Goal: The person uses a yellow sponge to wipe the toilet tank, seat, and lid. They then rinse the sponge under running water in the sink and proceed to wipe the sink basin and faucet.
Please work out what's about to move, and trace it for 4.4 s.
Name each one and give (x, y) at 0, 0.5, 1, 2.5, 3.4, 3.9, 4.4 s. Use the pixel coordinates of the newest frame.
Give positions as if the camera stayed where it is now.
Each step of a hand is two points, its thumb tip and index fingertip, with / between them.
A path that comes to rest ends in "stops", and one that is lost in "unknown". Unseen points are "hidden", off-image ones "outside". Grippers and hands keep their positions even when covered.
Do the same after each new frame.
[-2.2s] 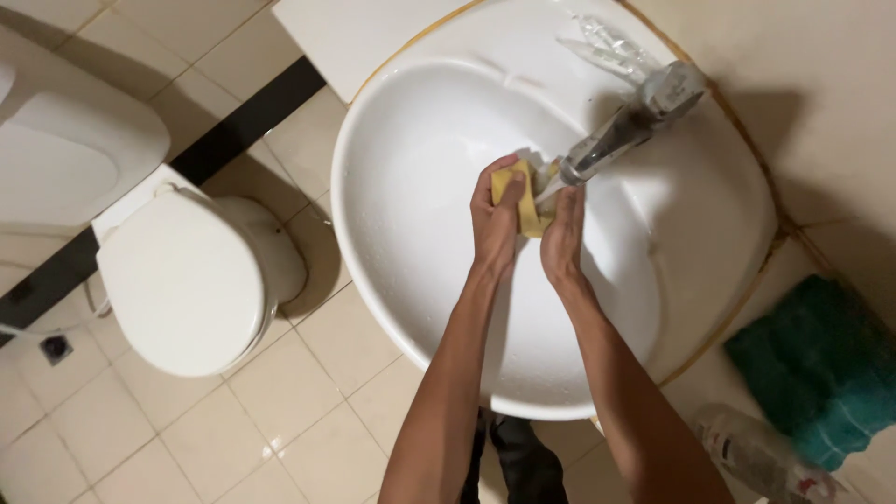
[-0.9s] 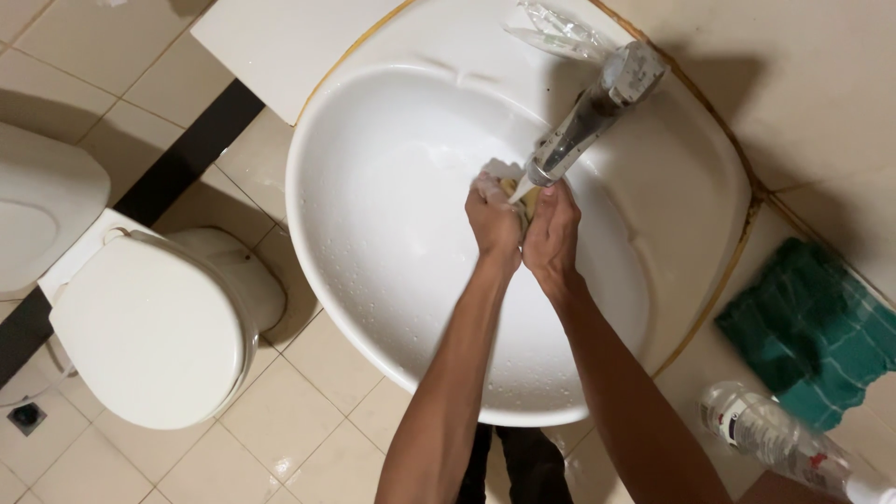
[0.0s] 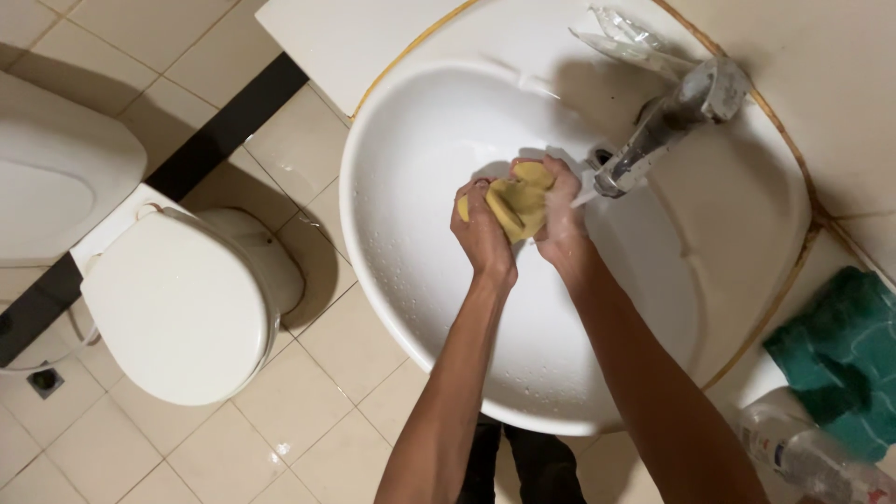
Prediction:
yellow sponge: (515, 204) (541, 216) (551, 216) (544, 198) (552, 198) (512, 199) (506, 209)
left hand: (479, 186)/(491, 181) (504, 190)/(521, 189) (519, 177)/(536, 193) (540, 191)/(504, 169) (544, 224)/(537, 181) (476, 184)/(475, 170) (485, 188)/(479, 191)
right hand: (550, 159)/(520, 165) (582, 190)/(554, 180) (597, 195)/(564, 186) (588, 188)/(574, 174) (571, 185)/(583, 174) (510, 218)/(542, 164) (516, 211)/(541, 188)

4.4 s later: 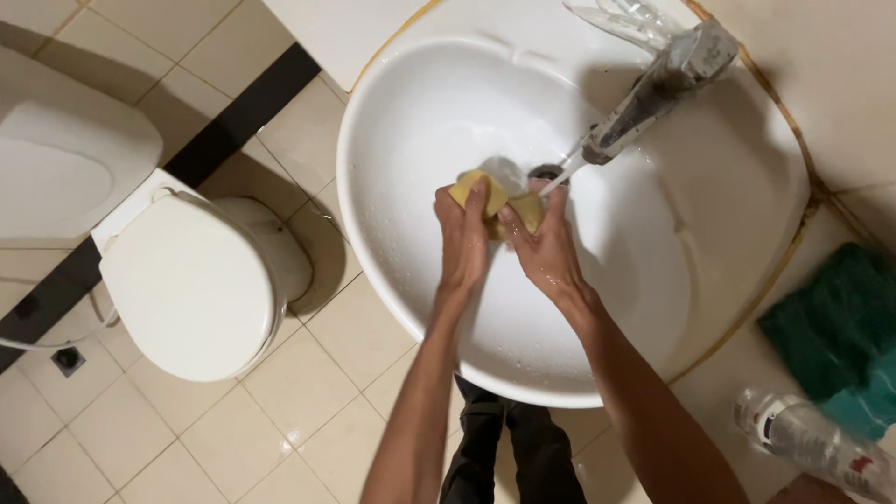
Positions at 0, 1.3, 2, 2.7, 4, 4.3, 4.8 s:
yellow sponge: (498, 204) (512, 225) (506, 217) (506, 227) (540, 210) (546, 223) (552, 256)
left hand: (477, 183)/(471, 187) (499, 199)/(497, 211) (487, 195)/(491, 202) (485, 199)/(490, 217) (507, 201)/(493, 205) (520, 209)/(495, 217) (544, 243)/(501, 238)
right hand: (508, 206)/(533, 183) (515, 225)/(510, 203) (496, 234)/(511, 183) (508, 237)/(511, 216) (531, 242)/(645, 146) (611, 185)/(692, 115) (627, 193)/(703, 115)

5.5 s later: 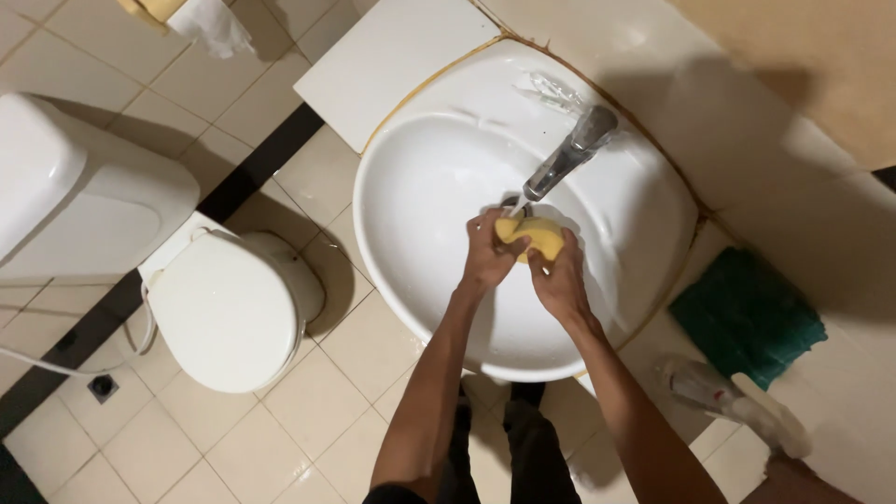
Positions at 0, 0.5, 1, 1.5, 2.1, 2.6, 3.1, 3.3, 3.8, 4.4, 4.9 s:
yellow sponge: (529, 235) (492, 216) (456, 143) (438, 132) (436, 139) (423, 184) (467, 140) (465, 141) (420, 181) (420, 204) (406, 159)
left hand: (527, 240)/(513, 219) (486, 230)/(465, 201) (419, 180)/(443, 140) (410, 158)/(416, 134) (411, 143)/(418, 121) (401, 184)/(413, 157) (441, 139)/(447, 125) (435, 147)/(441, 132) (408, 189)/(408, 174) (396, 207)/(400, 193) (406, 180)/(413, 166)
right hand: (531, 253)/(562, 228) (502, 230)/(527, 204) (464, 158)/(492, 141) (442, 143)/(457, 125) (433, 156)/(449, 124) (424, 195)/(426, 167) (463, 147)/(480, 142) (461, 155)/(477, 138) (429, 188)/(426, 167) (420, 224)/(430, 187) (420, 181)/(429, 161)

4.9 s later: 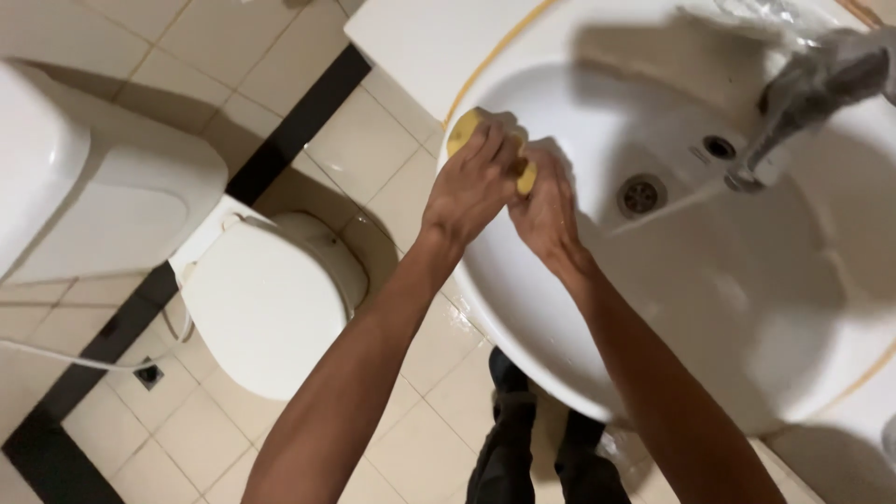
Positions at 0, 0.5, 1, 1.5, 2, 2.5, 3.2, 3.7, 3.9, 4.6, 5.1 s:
yellow sponge: (496, 151) (508, 130) (521, 191) (525, 228) (508, 151) (513, 163) (604, 243) (614, 239) (613, 272) (683, 264) (637, 272)
left hand: (497, 181)/(506, 161) (492, 160)/(505, 142) (515, 212)/(521, 185) (519, 250)/(512, 237) (494, 177)/(509, 155) (482, 187)/(500, 167) (588, 257)/(595, 235) (585, 241)/(604, 228) (588, 266)/(608, 251) (652, 272)/(670, 253) (608, 263)/(622, 252)
right hand: (512, 182)/(526, 154) (525, 158)/(527, 121) (532, 208)/(532, 176) (538, 260)/(543, 226) (520, 186)/(534, 154) (529, 176)/(519, 150) (620, 253)/(606, 228) (627, 256)/(622, 236) (636, 281)/(631, 259) (714, 264)/(718, 250) (654, 287)/(659, 260)

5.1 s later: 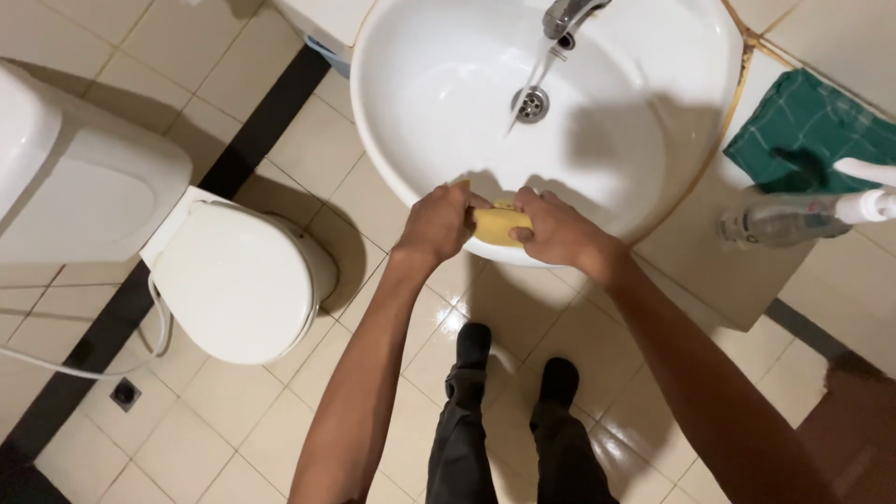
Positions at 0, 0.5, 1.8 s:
yellow sponge: (497, 223) (541, 205) (422, 212)
left hand: (468, 218)/(480, 207) (525, 220)/(534, 192) (395, 225)/(399, 193)
right hand: (514, 234)/(518, 210) (569, 187)/(567, 172) (442, 235)/(446, 197)

